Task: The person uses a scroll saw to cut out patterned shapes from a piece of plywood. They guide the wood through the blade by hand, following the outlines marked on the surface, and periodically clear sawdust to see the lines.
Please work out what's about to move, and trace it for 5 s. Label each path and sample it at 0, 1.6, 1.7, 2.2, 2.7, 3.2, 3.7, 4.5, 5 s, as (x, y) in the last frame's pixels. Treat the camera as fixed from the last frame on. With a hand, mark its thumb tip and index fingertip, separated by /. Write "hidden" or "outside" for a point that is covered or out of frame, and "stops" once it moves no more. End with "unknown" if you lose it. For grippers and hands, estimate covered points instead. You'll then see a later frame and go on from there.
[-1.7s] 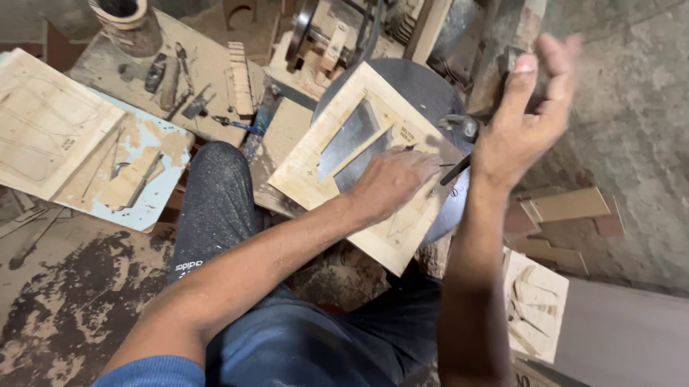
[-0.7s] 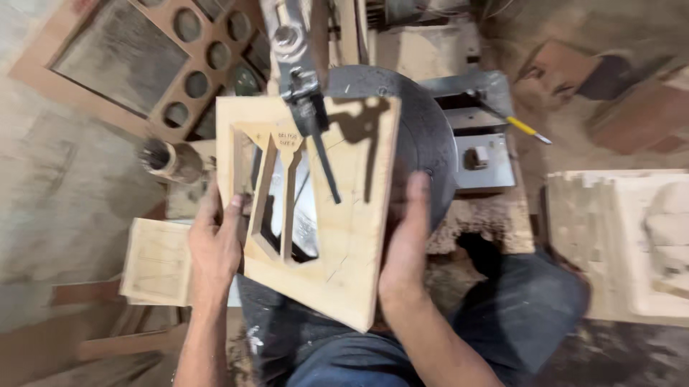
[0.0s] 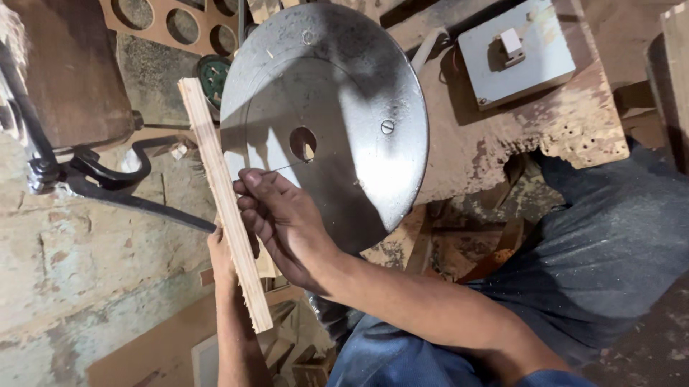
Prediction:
plywood panel with cut-out patterns: (225, 204) (271, 161) (268, 160) (290, 156) (247, 183) (302, 173) (290, 180) stops
scroll saw upper arm with clamp lever: (38, 129) (163, 105) (110, 112) outside (173, 65) (155, 130) stops
thin scroll saw blade: (273, 170) hidden hidden (362, 131) (302, 152) stops
left hand: (239, 214)/(242, 203) (353, 147)/(343, 87) (352, 138)/(346, 80) (360, 127)/(369, 93) (269, 173)/(222, 135) (256, 219)/(271, 198) (256, 218)/(270, 201) (252, 217)/(266, 202) (250, 213)/(264, 196)
right hand: (261, 178)/(249, 182) (230, 32)/outside (235, 24)/outside (107, 209)/(90, 101) outside (547, 121)/(557, 89) (379, 202)/(374, 169) (379, 194)/(376, 158) (380, 193)/(378, 157)

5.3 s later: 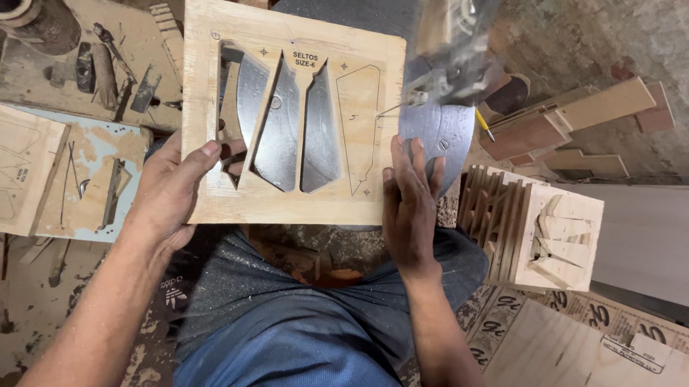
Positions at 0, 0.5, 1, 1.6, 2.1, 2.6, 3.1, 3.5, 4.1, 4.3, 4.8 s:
plywood panel with cut-out patterns: (293, 121) (293, 120) (292, 120) (294, 116) (295, 113) (294, 107) (292, 106) (292, 103) (293, 100) stops
left hand: (217, 144)/(230, 135) (217, 145)/(228, 132) (218, 145)/(231, 134) (216, 146)/(227, 130) (220, 137)/(228, 120) (215, 131)/(224, 118) (216, 127)/(228, 117) (212, 123)/(224, 111) (212, 118)/(223, 103) stops
right hand: (388, 173)/(395, 142) (389, 171)/(395, 140) (388, 170)/(398, 138) (391, 167)/(399, 134) (390, 163)/(398, 132) (389, 157)/(395, 133) (388, 155)/(396, 126) (387, 155)/(392, 137) (386, 157)/(390, 151) (388, 148)/(394, 150) (391, 145)/(394, 135)

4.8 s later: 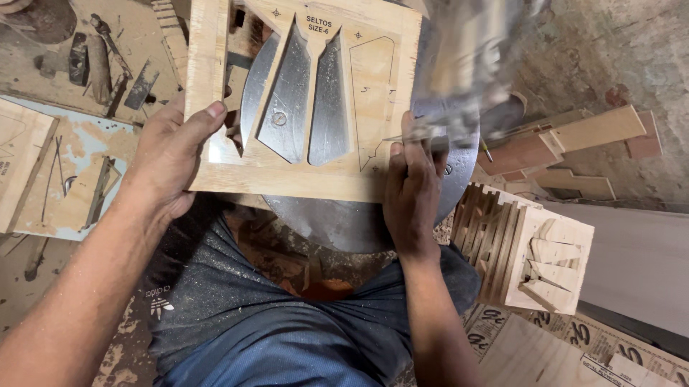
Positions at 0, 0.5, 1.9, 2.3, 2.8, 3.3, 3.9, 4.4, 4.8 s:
plywood panel with cut-out patterns: (301, 95) (281, 122) (282, 110) (312, 78) (323, 73) (301, 90) (302, 167) (297, 164) (285, 146)
left hand: (218, 107)/(228, 92) (229, 189)/(233, 173) (227, 162)/(226, 140) (234, 90)/(229, 70) (240, 66)/(251, 51) (222, 131)/(226, 146) (306, 262)/(325, 272) (305, 259)/(325, 257) (271, 236)/(273, 226)
right hand: (396, 151)/(400, 141) (401, 143)/(400, 136) (407, 133)/(407, 110) (403, 146)/(405, 142) (409, 145)/(405, 134) (410, 138)/(420, 131) (400, 111)/(426, 87) (398, 102)/(418, 108) (411, 110)/(433, 78)

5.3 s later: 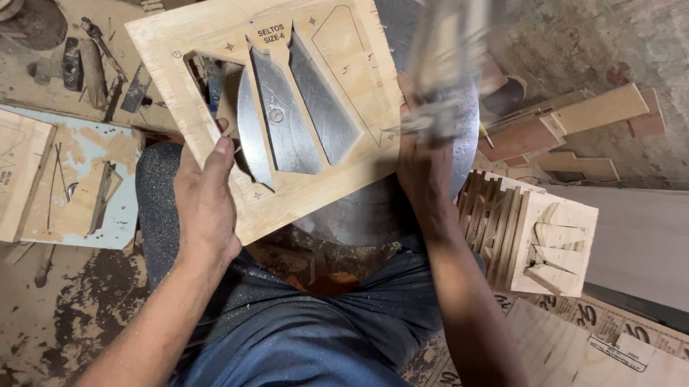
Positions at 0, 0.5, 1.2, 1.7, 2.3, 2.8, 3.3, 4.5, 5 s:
plywood panel with cut-out patterns: (282, 105) (281, 104) (287, 101) (283, 101) (291, 133) (334, 200) (381, 202) (404, 185) (403, 181)
left hand: (227, 144)/(222, 122) (225, 143)/(222, 123) (228, 137)/(225, 118) (230, 146)/(223, 125) (384, 110)/(395, 72) (369, 123)/(388, 96) (371, 141)/(371, 94) (372, 135)/(367, 91) (371, 132)/(367, 88)
right hand: (412, 118)/(411, 123) (408, 115)/(421, 82) (412, 108)/(438, 71) (405, 116)/(404, 125) (397, 111)/(426, 86) (444, 65)/(434, 51) (452, 181)/(484, 151) (454, 237)/(487, 211) (453, 233)/(479, 206)

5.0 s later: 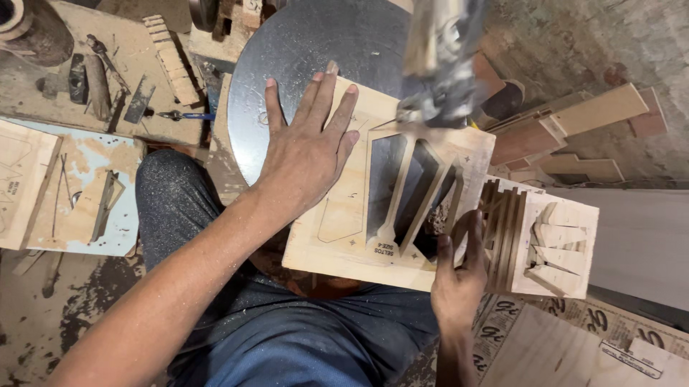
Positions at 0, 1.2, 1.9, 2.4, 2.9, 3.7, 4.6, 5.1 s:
plywood panel with cut-out patterns: (390, 183) (388, 176) (388, 170) (387, 165) (387, 158) (390, 149) (387, 137) (388, 132)
left hand: (353, 135)/(348, 92) (353, 123)/(348, 81) (352, 111)/(347, 71) (350, 106)/(345, 64) (351, 98)/(346, 58) (351, 87)/(346, 48) (349, 74)/(345, 36) (350, 68)/(347, 29)
right hand: (444, 234)/(470, 205) (443, 227)/(482, 200) (445, 226)/(481, 201) (445, 221)/(480, 193) (444, 214)/(479, 184) (446, 204)/(481, 174) (444, 195)/(478, 167) (447, 190)/(481, 163)

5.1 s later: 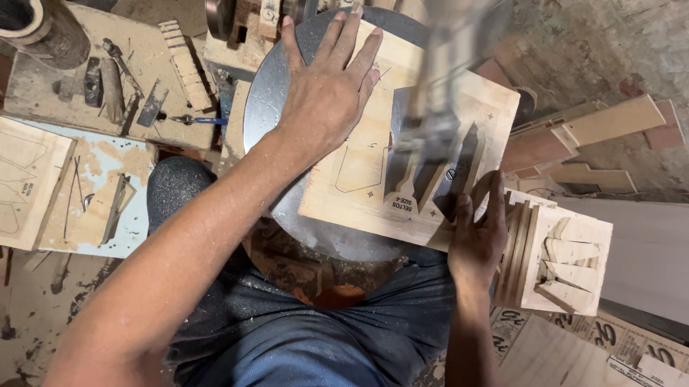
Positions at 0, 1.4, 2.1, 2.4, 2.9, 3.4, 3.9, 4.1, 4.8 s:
plywood panel with cut-out patterns: (409, 138) (410, 120) (411, 112) (411, 108) (411, 106) (368, 96) (348, 91) stops
left hand: (377, 72)/(374, 33) (380, 54)/(379, 12) (377, 46)/(380, 4) (377, 44)/(377, 3) (385, 119)/(389, 106) (366, 131)/(355, 106) (354, 211)/(363, 138) (352, 210)/(364, 137) (353, 204)/(367, 130)
right hand: (465, 198)/(501, 172) (464, 183)/(499, 158) (466, 170)/(504, 145) (467, 172)/(502, 145) (469, 158)/(496, 132) (404, 184)/(453, 148) (400, 178)/(427, 140) (398, 178)/(428, 145) (402, 173)/(412, 154)

